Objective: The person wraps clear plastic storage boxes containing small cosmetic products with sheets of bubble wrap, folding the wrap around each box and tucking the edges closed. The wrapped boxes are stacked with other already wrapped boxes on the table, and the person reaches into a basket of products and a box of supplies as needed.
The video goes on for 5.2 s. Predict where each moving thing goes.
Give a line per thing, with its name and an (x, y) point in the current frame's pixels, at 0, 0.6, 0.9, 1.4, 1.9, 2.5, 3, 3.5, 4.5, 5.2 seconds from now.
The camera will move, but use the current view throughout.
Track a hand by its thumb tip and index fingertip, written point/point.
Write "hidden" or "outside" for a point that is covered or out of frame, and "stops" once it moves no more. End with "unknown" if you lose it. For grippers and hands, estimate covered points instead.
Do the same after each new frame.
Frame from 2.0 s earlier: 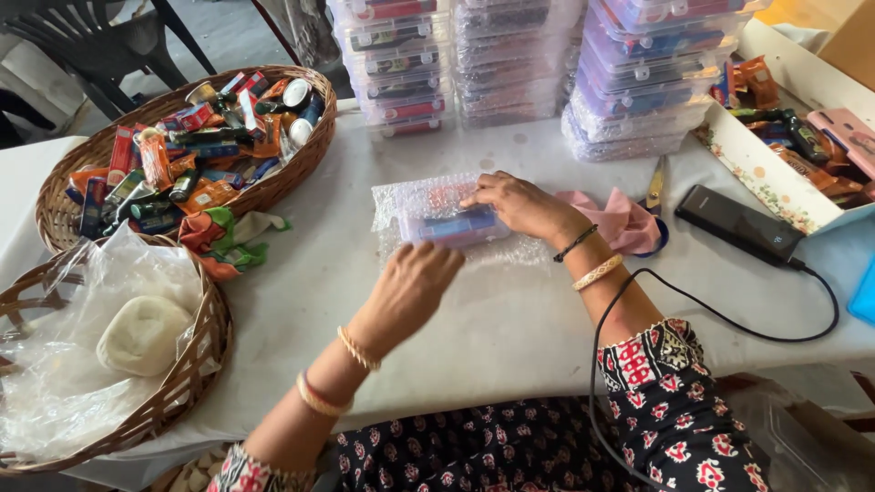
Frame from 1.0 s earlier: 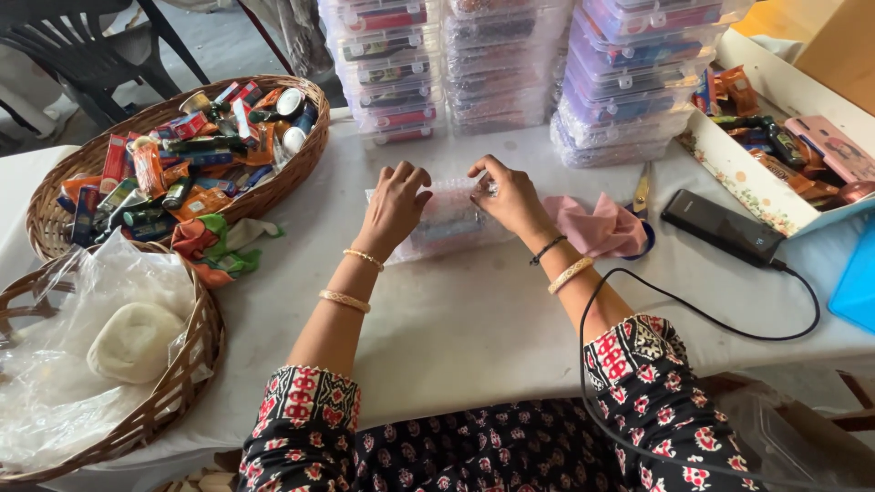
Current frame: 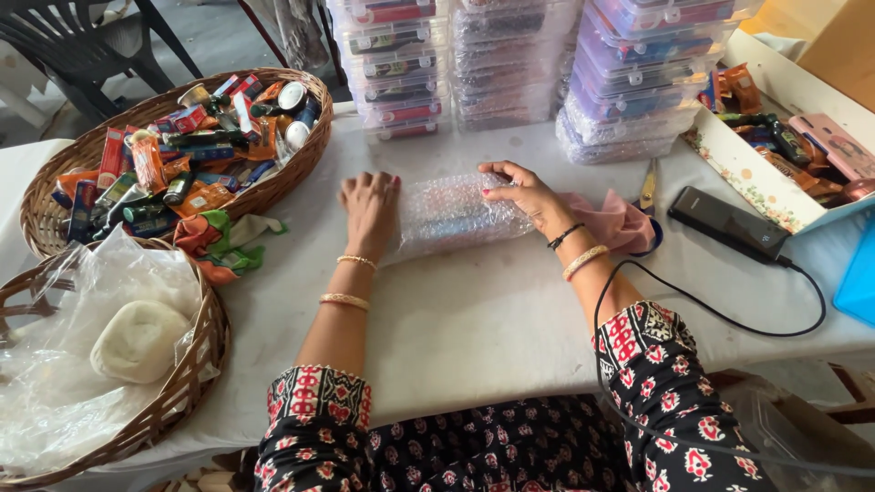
clear plastic box of cosmetics: (458, 215) (463, 216) (465, 216) (460, 218) (450, 220) (443, 213) stops
bubble wrap sheet: (455, 213) (456, 216) (458, 214) (452, 216) (442, 219) (435, 211) (433, 213) stops
piece of clear tape: hidden hidden hidden hidden hidden hidden hidden hidden outside (722, 217)
left hand: (397, 182)/(396, 180) (463, 221)/(462, 191) (462, 223)/(461, 194) (454, 221)/(454, 198) (449, 220)/(450, 198) (450, 216)/(453, 193) (450, 215)/(452, 190) (450, 218)/(452, 194) (448, 218)/(450, 193) (443, 219)/(442, 195)
right hand: (487, 197)/(480, 172) (488, 193)/(479, 172) (488, 192)/(479, 171) (486, 189)/(479, 171) (468, 273)/(472, 239) (580, 400)/(587, 409) (747, 404)/(750, 404) outside outside (719, 227)/(743, 207)

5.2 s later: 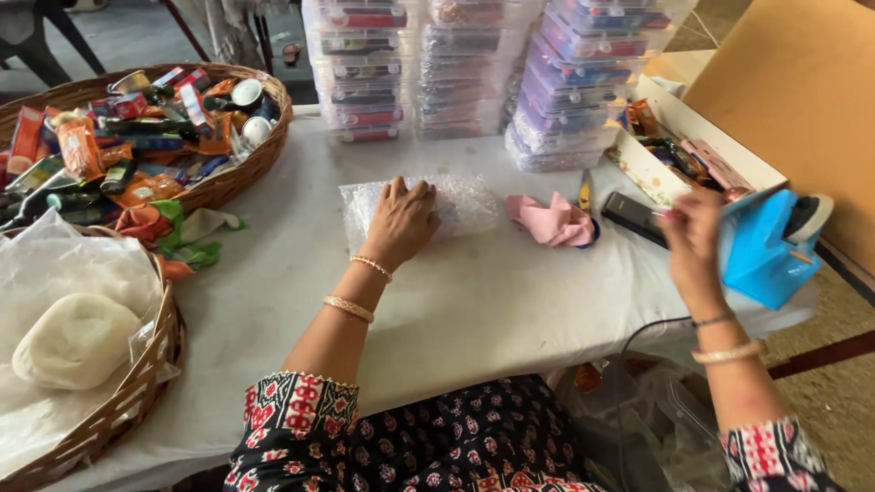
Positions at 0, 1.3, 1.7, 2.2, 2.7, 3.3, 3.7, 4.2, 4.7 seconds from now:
piece of clear tape: (664, 209) (444, 179) (448, 177) (449, 179) (450, 177) (449, 179) hidden hidden hidden
left hand: (433, 213)/(431, 191) (438, 213)/(435, 194) (438, 212)/(435, 192) (437, 212)/(435, 189) (437, 212)/(433, 192) (432, 210)/(431, 182) (407, 192)/(396, 167) (416, 219)/(386, 196) (420, 220)/(390, 180)
right hand: (663, 217)/(679, 201) (448, 189)/(443, 172) (447, 186)/(448, 175) (449, 178)/(450, 175) (451, 177)/(451, 173) (456, 169)/(450, 176) (507, 150)/(501, 150) (680, 343)/(680, 357) (516, 434)/(492, 420)

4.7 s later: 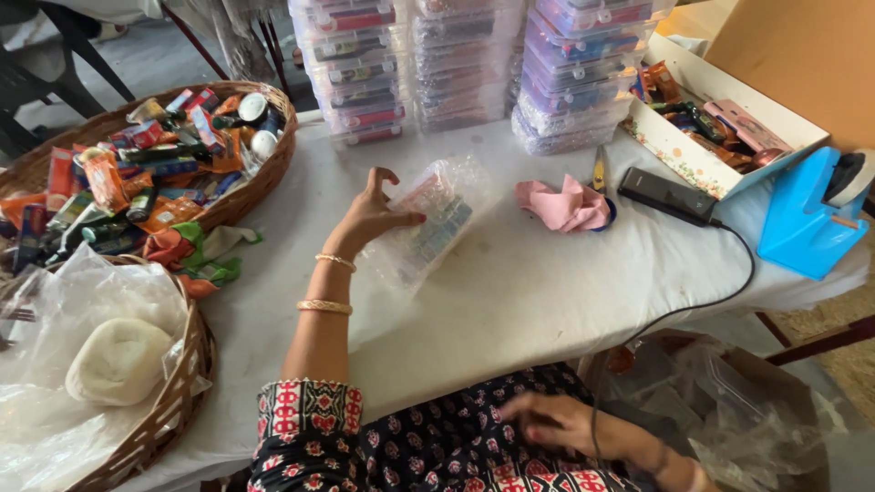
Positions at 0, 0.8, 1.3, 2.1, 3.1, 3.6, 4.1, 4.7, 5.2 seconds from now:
clear plastic box of cosmetics: (429, 223) (447, 154) (452, 166) (456, 179) (457, 183) (455, 188) (454, 186) (458, 187) (463, 187)
bubble wrap sheet: (429, 223) (447, 137) (454, 152) (456, 168) (457, 171) (455, 173) (454, 171) (459, 168) (462, 168)
left hand: (425, 219)/(393, 179) (450, 186)/(411, 157) (459, 203)/(420, 164) (449, 145)/(422, 99) (450, 147)/(437, 117) (449, 140)/(439, 122) (433, 138)/(417, 136) (435, 150)/(429, 147) (448, 166)/(449, 149)
right hand: (531, 433)/(508, 417) (499, 133)/(513, 102) (463, 156)/(481, 103) (474, 141)/(473, 107) (481, 144)/(487, 132) (459, 167)/(461, 158) (456, 165)/(453, 153) (458, 161)/(454, 152) (461, 160)/(457, 152)

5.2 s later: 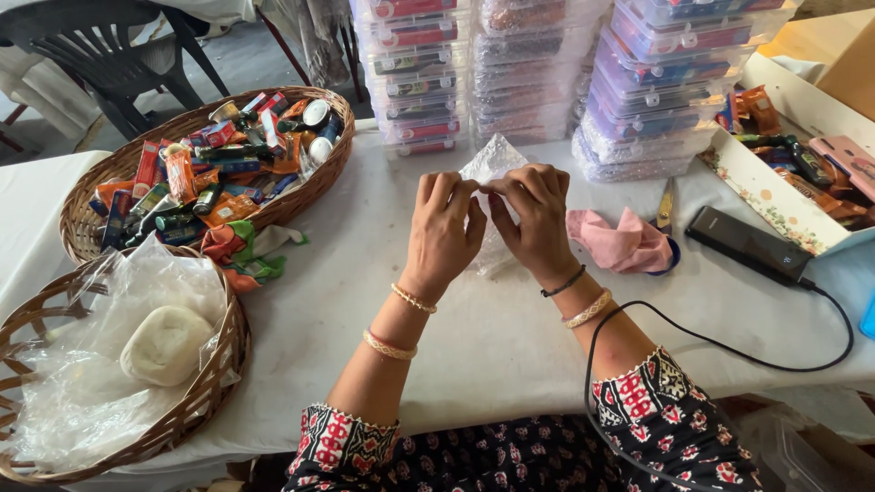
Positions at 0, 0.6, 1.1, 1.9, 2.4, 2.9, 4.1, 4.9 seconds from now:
left hand: (475, 202)/(477, 184) (484, 211)/(490, 185) (484, 208)/(493, 186) (485, 202)/(496, 178) (470, 165)/(462, 141) (476, 171)/(471, 148) (492, 203)/(490, 167) (493, 190)/(493, 172)
right hand: (489, 196)/(485, 188) (520, 172)/(527, 161) (517, 169)/(524, 153) (515, 167)/(517, 135) (514, 166)/(506, 146) (509, 173)/(503, 149) (500, 201)/(496, 162) (501, 189)/(499, 163)

